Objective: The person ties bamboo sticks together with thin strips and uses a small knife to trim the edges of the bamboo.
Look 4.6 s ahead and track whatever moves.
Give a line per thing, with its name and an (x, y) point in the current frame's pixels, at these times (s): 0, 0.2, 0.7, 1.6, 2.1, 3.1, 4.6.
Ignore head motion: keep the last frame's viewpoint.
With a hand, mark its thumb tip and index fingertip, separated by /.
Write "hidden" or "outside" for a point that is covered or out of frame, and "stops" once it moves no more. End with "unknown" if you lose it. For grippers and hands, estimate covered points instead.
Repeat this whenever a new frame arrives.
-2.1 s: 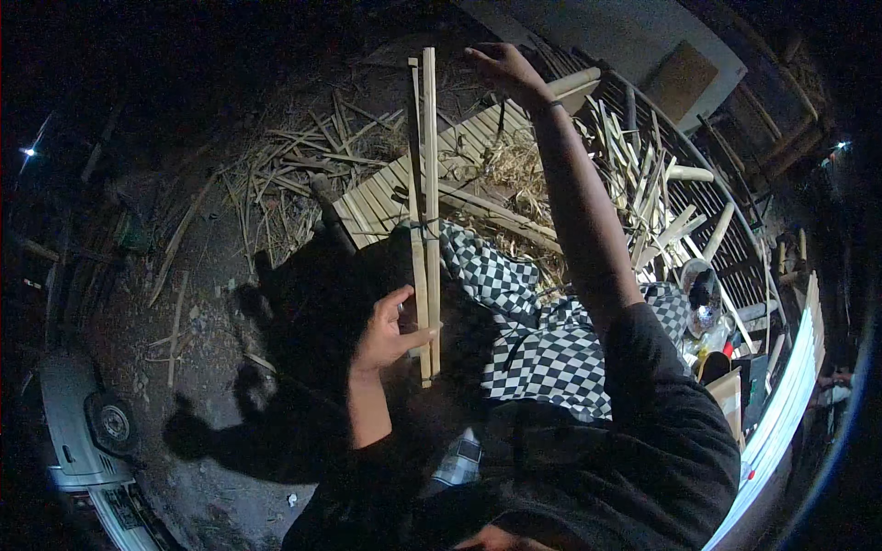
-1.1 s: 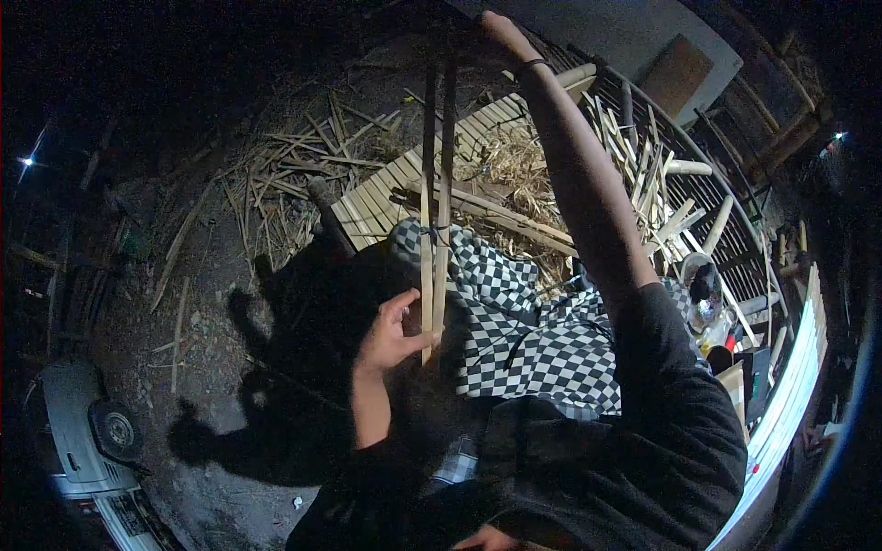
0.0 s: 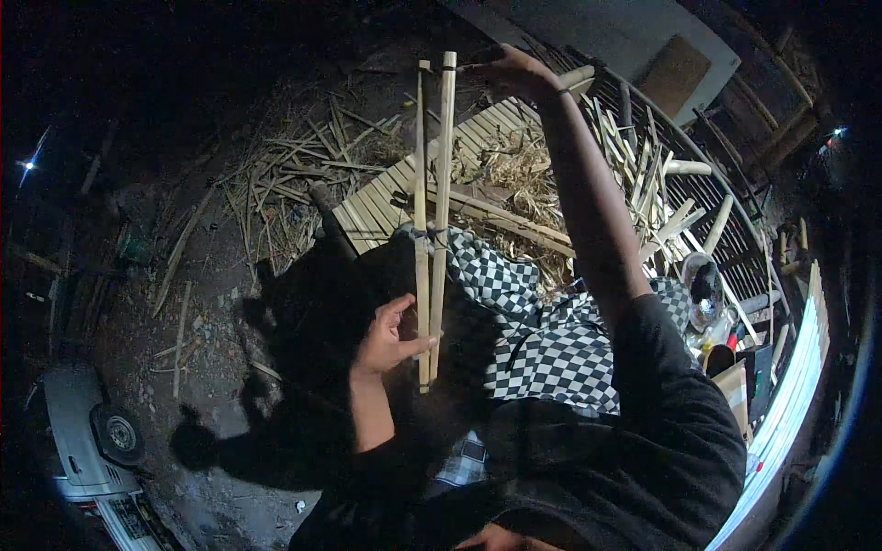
tied bundle of bamboo sticks: (431, 227) (442, 228) (425, 234) (426, 233) (459, 238) (419, 229) (429, 234)
thin black tying strip: (466, 67) (471, 74) (449, 82) (461, 76) (456, 80) (447, 87) (424, 99)
left hand: (428, 338)/(415, 297) (428, 345)/(420, 299) (417, 348)/(407, 305) (422, 341)/(404, 300) (425, 344)/(419, 304) (432, 330)/(431, 293) (448, 328)/(430, 296)
right hand: (489, 47)/(481, 53) (489, 47)/(483, 42) (474, 56)/(467, 61) (479, 71)/(468, 71) (520, 45)/(508, 41) (471, 95)/(466, 101) (438, 83)/(444, 89)

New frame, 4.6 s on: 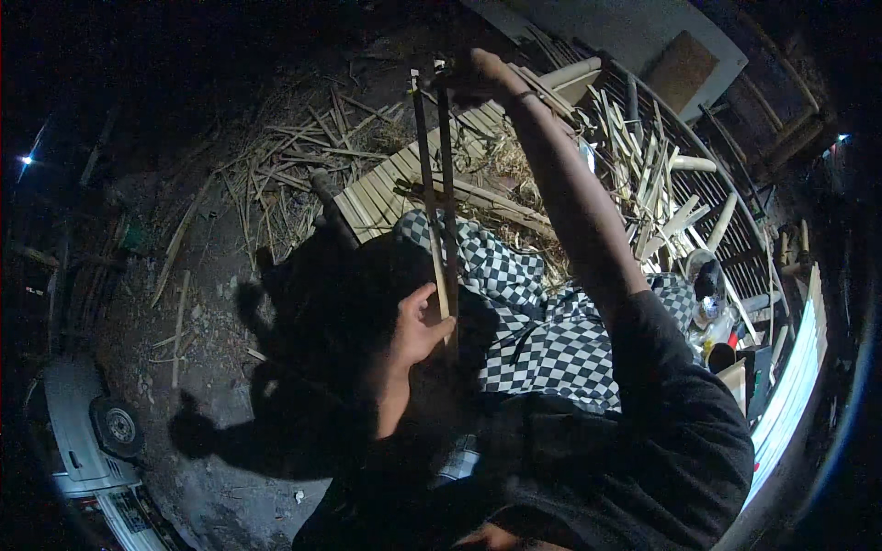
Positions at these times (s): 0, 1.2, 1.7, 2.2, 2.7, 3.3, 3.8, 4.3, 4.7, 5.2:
tied bundle of bamboo sticks: (441, 220) (453, 216) (464, 215) (449, 218) (469, 219) (464, 220) (453, 210) (466, 197) (471, 183) (492, 174)
thin black tying strip: (441, 81) (456, 91) (480, 94) (465, 93) (477, 87) (481, 139) (485, 127) (490, 110) (498, 65) (534, 48)
left hand: (457, 318)/(440, 284) (462, 316)/(453, 282) (465, 316)/(457, 280) (459, 317)/(447, 283) (469, 319)/(457, 284) (443, 261)/(437, 241) (457, 127)/(466, 101) (477, 103)/(480, 89) (474, 72)/(479, 72) (496, 62)/(497, 59)
right hand: (456, 65)/(462, 72) (469, 69)/(470, 67) (494, 52)/(495, 48) (535, 72)/(527, 67) (485, 80)/(478, 86) (460, 73)/(462, 85) (457, 74)/(464, 71) (497, 119)/(507, 119) (526, 72)/(517, 59) (547, 52)/(546, 41)

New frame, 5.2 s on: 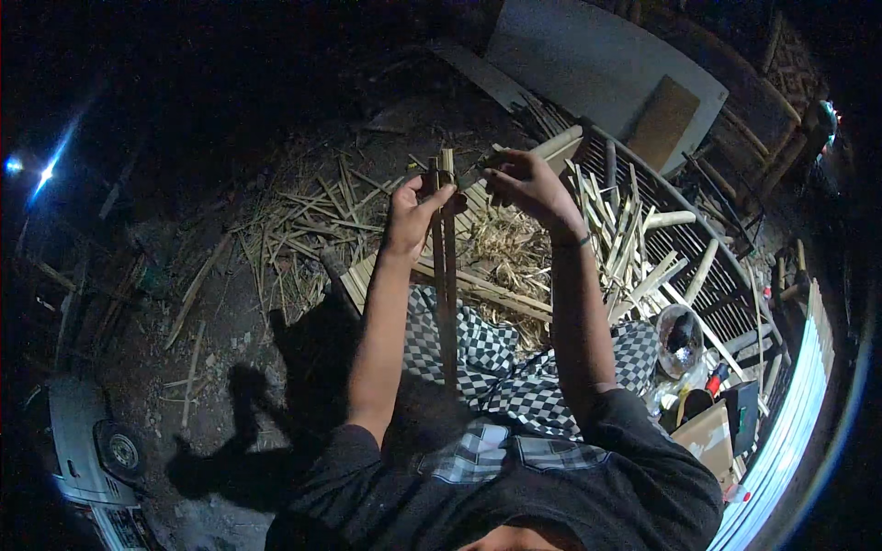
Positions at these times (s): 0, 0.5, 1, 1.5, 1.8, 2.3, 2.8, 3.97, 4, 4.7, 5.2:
tied bundle of bamboo sticks: (445, 275) (446, 272) (445, 272) (446, 271) (447, 273) (464, 273) (459, 279) stops
thin black tying strip: (477, 164) (467, 221) (465, 224) (467, 216) (465, 173) (486, 160) hidden hidden hidden (452, 176) (467, 177)
left hand: (444, 184)/(446, 180) (449, 180)/(453, 170) (440, 176)/(445, 167) (450, 172)/(450, 168) (451, 171)/(451, 169) (462, 168)/(462, 163) (459, 168)/(466, 163) (457, 167)/(453, 155) (456, 168)/(452, 156) (443, 172)/(449, 156) (441, 167)/(445, 157)
right hand: (485, 168)/(488, 153) (467, 154)/(466, 136) (461, 161)/(466, 148) (472, 184)/(471, 161) (476, 174)/(478, 154) (494, 132)/(482, 121) (470, 114)/(461, 91) (470, 168)/(461, 146) (468, 168)/(459, 149) (479, 173)/(472, 167) (497, 182)/(487, 165)

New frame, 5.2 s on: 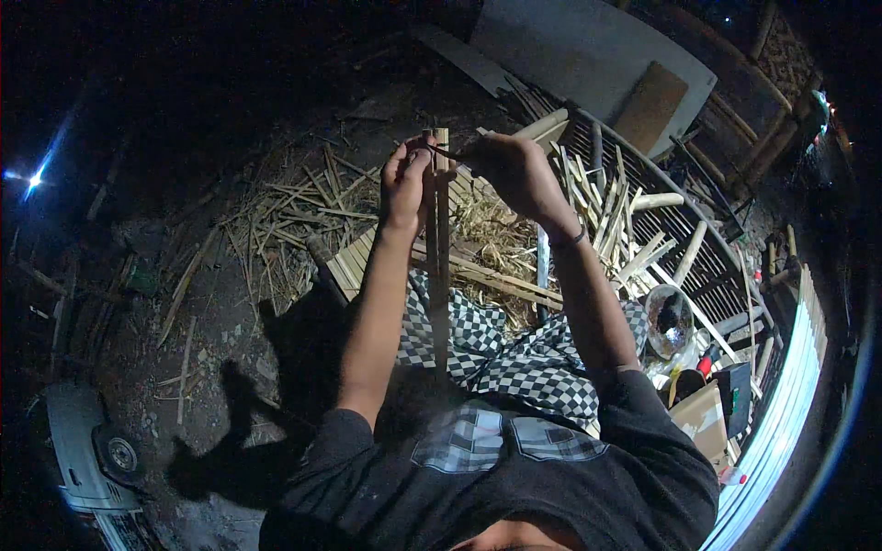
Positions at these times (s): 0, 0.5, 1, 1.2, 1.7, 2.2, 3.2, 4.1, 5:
thin black tying strip: (448, 154) (456, 152) (474, 170) (477, 177) (483, 148) (444, 148) (448, 128) (501, 209) (496, 179)
left hand: (422, 146)/(427, 136) (417, 145)/(421, 141) (405, 145)/(411, 140) (402, 147)/(410, 143) (409, 138)/(422, 142) (423, 139)/(433, 142) (426, 147)/(435, 143) (425, 153)/(424, 137) (421, 147)/(426, 144)
right hand: (479, 158)/(469, 142) (481, 149)/(485, 145) (535, 177)/(521, 178) (544, 197)/(539, 201) (534, 153)/(534, 151) (450, 138)/(426, 102) (435, 111)/(425, 93) (449, 147)/(453, 141) (471, 96)/(446, 88)

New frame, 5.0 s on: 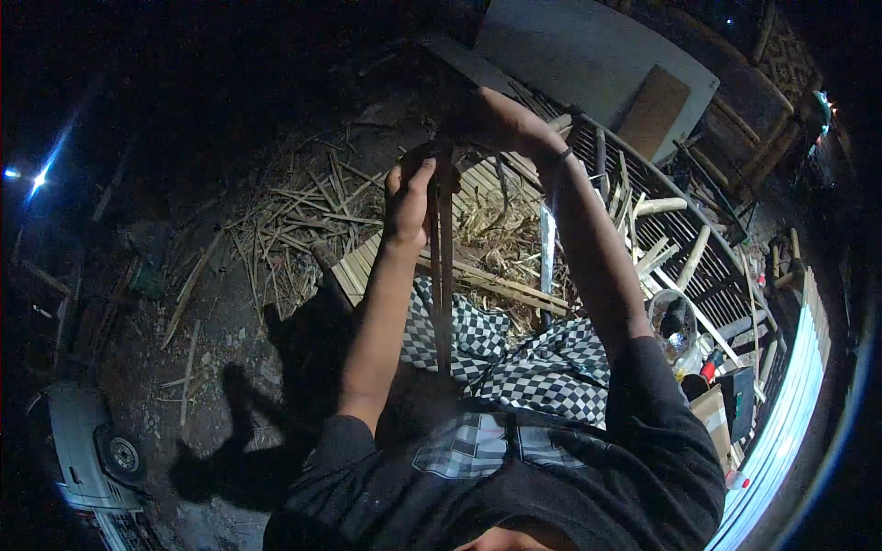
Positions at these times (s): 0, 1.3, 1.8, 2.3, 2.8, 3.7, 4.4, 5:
thin black tying strip: (503, 186) (518, 183) (512, 194) (511, 203) (499, 215) (446, 148) stops
left hand: (429, 154)/(434, 151) (440, 149)/(449, 144) (445, 149)/(445, 135) (438, 150)/(447, 142) stops
right hand: (479, 103)/(455, 95) (467, 124)/(455, 104) (467, 135)/(455, 124) (477, 132)/(459, 115) (471, 153)/(461, 130) (464, 162)/(461, 129) (478, 150)/(476, 133) (479, 158)/(466, 131)

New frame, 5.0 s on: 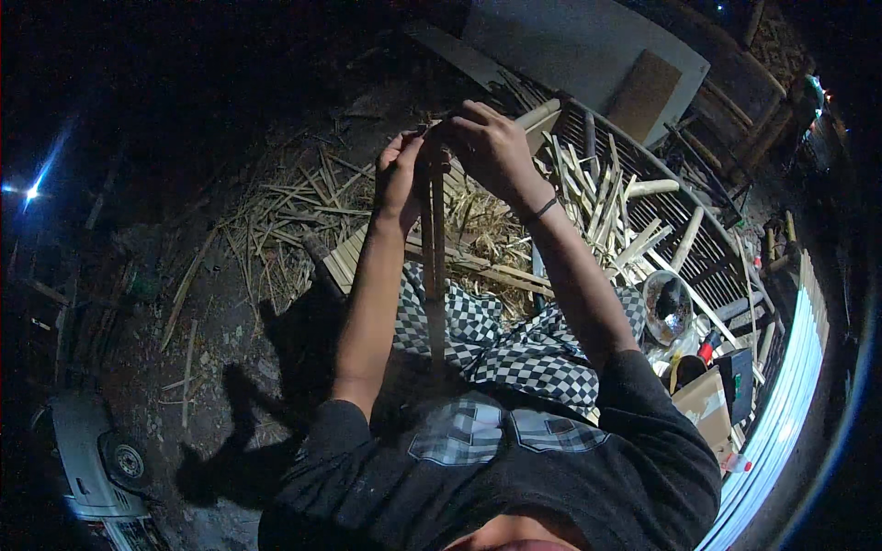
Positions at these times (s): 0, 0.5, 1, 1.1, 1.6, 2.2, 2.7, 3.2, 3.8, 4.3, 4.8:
tied bundle of bamboo sticks: (433, 249) (432, 250) (437, 251) (437, 250) (435, 250) (431, 248) (430, 250) (426, 253) (415, 255) (416, 249) (420, 249)
thin black tying strip: (431, 127) (431, 127) (436, 132) (437, 132) (439, 137) (447, 138) (464, 167) (493, 134) (515, 183) (465, 130) (474, 194)
left hand: (420, 131)/(430, 129) (419, 136)/(426, 133) (419, 145)/(425, 131) (424, 141)/(431, 129) (424, 141)/(429, 132) (425, 135)/(427, 133) (426, 135)/(429, 133) (420, 132)/(422, 136) (394, 136)/(397, 141) (391, 139)/(394, 138) (399, 154)/(399, 133)
right hand: (463, 140)/(449, 114) (468, 134)/(447, 115) (459, 132)/(451, 98) (456, 132)/(450, 101) (458, 138)/(460, 107) (456, 145)/(462, 142) (524, 213)/(500, 197) (630, 214)/(558, 142) (722, 320)/(705, 303) (521, 143)/(527, 114) (440, 113)/(436, 93)

